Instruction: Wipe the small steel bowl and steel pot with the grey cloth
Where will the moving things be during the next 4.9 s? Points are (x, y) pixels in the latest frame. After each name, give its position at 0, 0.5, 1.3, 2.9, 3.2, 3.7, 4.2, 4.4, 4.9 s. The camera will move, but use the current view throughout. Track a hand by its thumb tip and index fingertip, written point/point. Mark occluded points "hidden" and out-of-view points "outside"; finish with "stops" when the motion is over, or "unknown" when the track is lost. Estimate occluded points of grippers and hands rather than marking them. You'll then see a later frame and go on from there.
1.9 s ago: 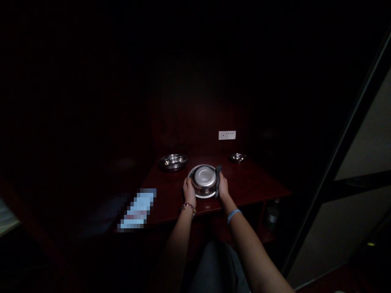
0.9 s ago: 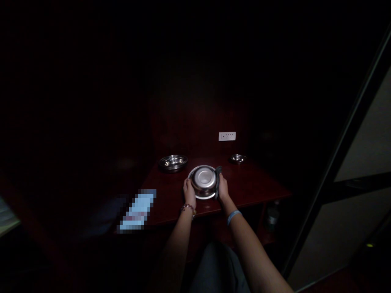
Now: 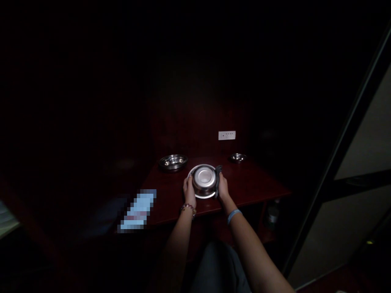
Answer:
steel bowl with flat base: (204, 181) (204, 181) (204, 181) (209, 174) (205, 176) (204, 180) (205, 175) (203, 177) (203, 181)
left hand: (191, 177)/(193, 175) (191, 176)/(193, 174) (190, 177)/(192, 176) (199, 178)/(203, 179) (192, 177)/(196, 177) (188, 178)/(191, 175) (193, 176)/(194, 175) (189, 177)/(191, 174) (188, 178)/(190, 176)

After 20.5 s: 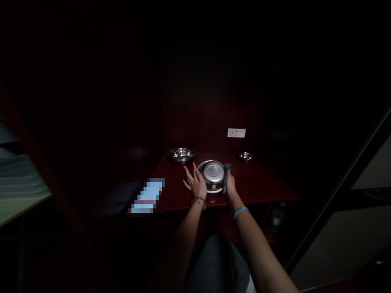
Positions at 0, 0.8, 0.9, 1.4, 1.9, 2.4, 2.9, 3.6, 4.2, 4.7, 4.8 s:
left hand: (199, 172)/(195, 164) (201, 172)/(201, 167) stops

